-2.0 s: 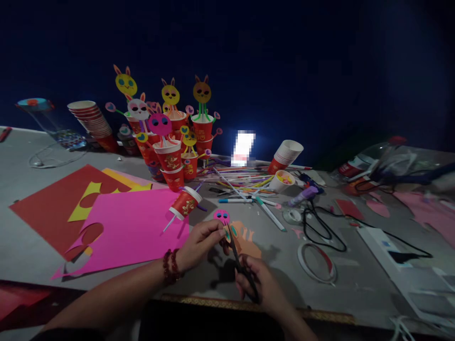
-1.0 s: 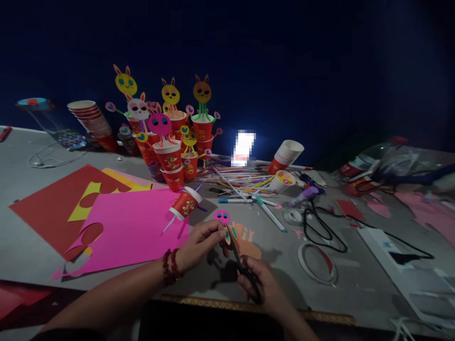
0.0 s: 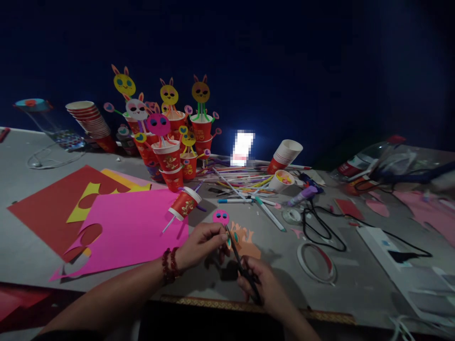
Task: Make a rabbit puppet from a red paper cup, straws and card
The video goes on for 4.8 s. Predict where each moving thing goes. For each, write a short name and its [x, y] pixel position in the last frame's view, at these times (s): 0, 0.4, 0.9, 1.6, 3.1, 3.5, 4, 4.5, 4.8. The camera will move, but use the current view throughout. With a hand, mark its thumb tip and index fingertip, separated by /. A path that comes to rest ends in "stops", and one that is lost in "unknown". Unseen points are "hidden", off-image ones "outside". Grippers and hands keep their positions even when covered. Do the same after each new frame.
black-handled scissors: [241, 266] [241, 266] [241, 266] [243, 267] [245, 266] [246, 266] [244, 266] [255, 240] [261, 236]
left hand: [230, 236]/[223, 248] [231, 235]/[223, 248] [229, 235]/[220, 246] [232, 240]/[224, 251] [233, 239]/[228, 249] [230, 235]/[226, 245] [227, 233]/[224, 241] [233, 236]/[225, 246] [228, 231]/[229, 238]
right hand: [233, 276]/[243, 280] [237, 276]/[246, 282] [236, 277]/[245, 283] [236, 277]/[247, 283] [235, 276]/[246, 282] [235, 277]/[248, 281] [235, 276]/[250, 282] [236, 249]/[242, 240] [237, 242]/[245, 236]

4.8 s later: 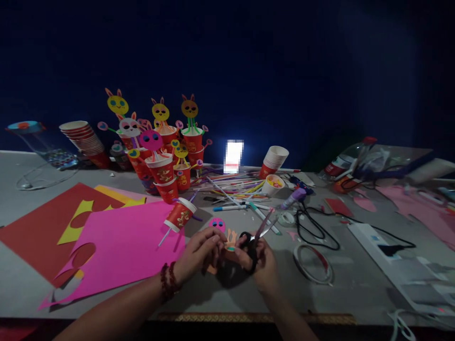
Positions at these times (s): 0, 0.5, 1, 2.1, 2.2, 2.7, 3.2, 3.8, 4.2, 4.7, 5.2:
black-handled scissors: [255, 242] [267, 230] [274, 234] [264, 234] [262, 238] [268, 241] [255, 230] [247, 238] stops
orange card ear with green centre: [230, 248] [226, 242] hidden [241, 232] [241, 232] hidden hidden hidden hidden hidden hidden
orange card ear with green centre: [212, 269] [212, 269] [212, 269] [214, 248] [212, 259] [249, 246] [240, 211] [236, 216] stops
left hand: [223, 239]/[225, 246] [225, 243]/[223, 248] [237, 226]/[237, 225] [211, 256]/[209, 262] [214, 252]/[210, 259] [245, 244]/[237, 247] [240, 213]/[232, 220] [235, 217]/[231, 224] stops
right hand: [232, 249]/[240, 243] [252, 236]/[257, 232] [260, 238]/[264, 235] [253, 241]/[257, 238] [252, 246]/[256, 242] [252, 251]/[254, 242] [254, 237]/[249, 236] [246, 248]/[239, 249] [243, 248]/[237, 250] stops

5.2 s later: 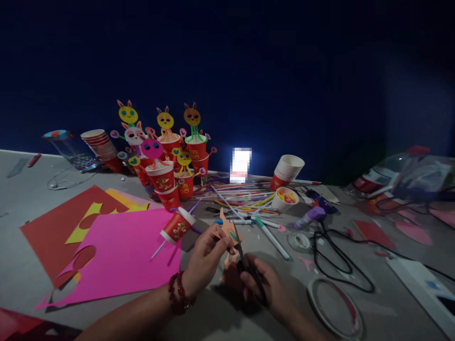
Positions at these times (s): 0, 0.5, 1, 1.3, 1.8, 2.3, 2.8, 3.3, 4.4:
left hand: [230, 237]/[227, 245] [229, 236]/[226, 244] [230, 235]/[225, 244] [229, 236]/[224, 244] [228, 235]/[224, 242] [229, 235]/[224, 242] [227, 235]/[223, 241] [226, 234]/[222, 240] [226, 227]/[222, 231]
right hand: [239, 272]/[237, 273] [240, 272]/[240, 277] [241, 272]/[241, 276] [242, 273]/[240, 278] [241, 273]/[243, 280] [241, 272]/[243, 279] [240, 271]/[247, 280] [241, 271]/[242, 277] [237, 267]/[248, 272]

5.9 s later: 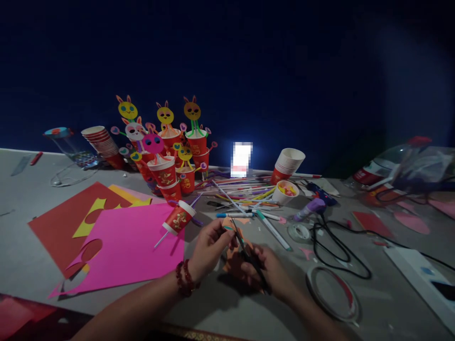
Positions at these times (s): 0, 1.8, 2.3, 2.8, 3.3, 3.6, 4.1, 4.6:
left hand: [236, 230]/[236, 232] [233, 229]/[233, 233] [232, 228]/[229, 234] [231, 227]/[227, 234] [229, 228]/[226, 234] [229, 227]/[226, 235] [232, 230]/[228, 240] [231, 230]/[227, 239]

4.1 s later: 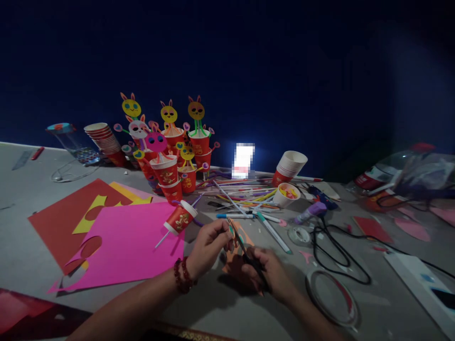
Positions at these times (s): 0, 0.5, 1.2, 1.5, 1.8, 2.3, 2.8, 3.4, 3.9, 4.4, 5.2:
black-handled scissors: [248, 257] [248, 257] [249, 257] [249, 258] [248, 257] [249, 255] [249, 255] [262, 241] [264, 246] [251, 256] [248, 259]
orange card ear with green centre: [231, 231] [231, 231] [231, 231] [231, 231] [231, 230] [232, 230] [232, 230] [240, 239] [249, 255] [241, 243] [238, 240]
small orange card offcut: hidden hidden hidden hidden hidden hidden hidden [253, 225] [254, 229] [253, 247] [249, 252]
left hand: [233, 231]/[229, 241] [233, 231]/[228, 240] [233, 231]/[227, 240] [232, 231]/[227, 240] [233, 230]/[229, 239] [233, 230]/[229, 240] [233, 230]/[229, 239] [243, 240]/[236, 248] [253, 257]/[245, 262] [240, 240]/[235, 250] [238, 238]/[232, 248]
right hand: [238, 264]/[248, 271] [241, 265]/[252, 269] [243, 266]/[240, 268] [243, 265]/[245, 269] [245, 263]/[250, 272] [245, 266]/[247, 272] [245, 265]/[250, 273] [259, 246]/[255, 257] [248, 253]/[250, 258] [242, 264]/[242, 261] [241, 273]/[240, 269]

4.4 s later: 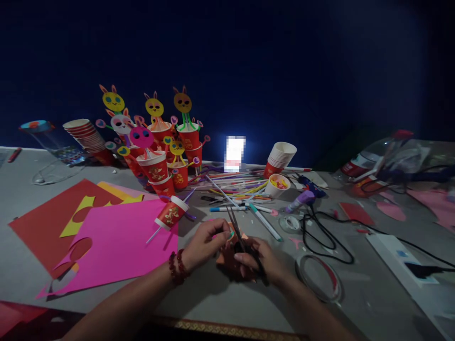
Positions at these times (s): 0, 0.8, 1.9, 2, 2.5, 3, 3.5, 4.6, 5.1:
black-handled scissors: [242, 246] [239, 249] [252, 233] [261, 223] [264, 220] [234, 228] [227, 232] [259, 219] [255, 222]
orange card ear with green centre: [232, 234] [229, 232] [231, 230] [230, 230] [225, 223] [215, 212] [198, 200] [236, 230] [233, 230]
small orange card offcut: [244, 238] [239, 242] [242, 221] [251, 209] [257, 217] [258, 217] [258, 217] hidden hidden
left hand: [231, 232]/[226, 242] [228, 230]/[223, 240] [227, 226]/[224, 237] [227, 226]/[224, 235] [226, 220]/[224, 227] [217, 213]/[214, 212] [197, 200]/[194, 195] [233, 228]/[229, 230] [231, 230]/[230, 232]
right hand: [233, 255]/[234, 252] [232, 263]/[232, 259] [242, 234]/[248, 244] [252, 225]/[251, 235] [255, 222]/[260, 225] [239, 236]/[234, 225] [237, 236]/[234, 227] [242, 232]/[243, 223] [239, 230]/[243, 226]

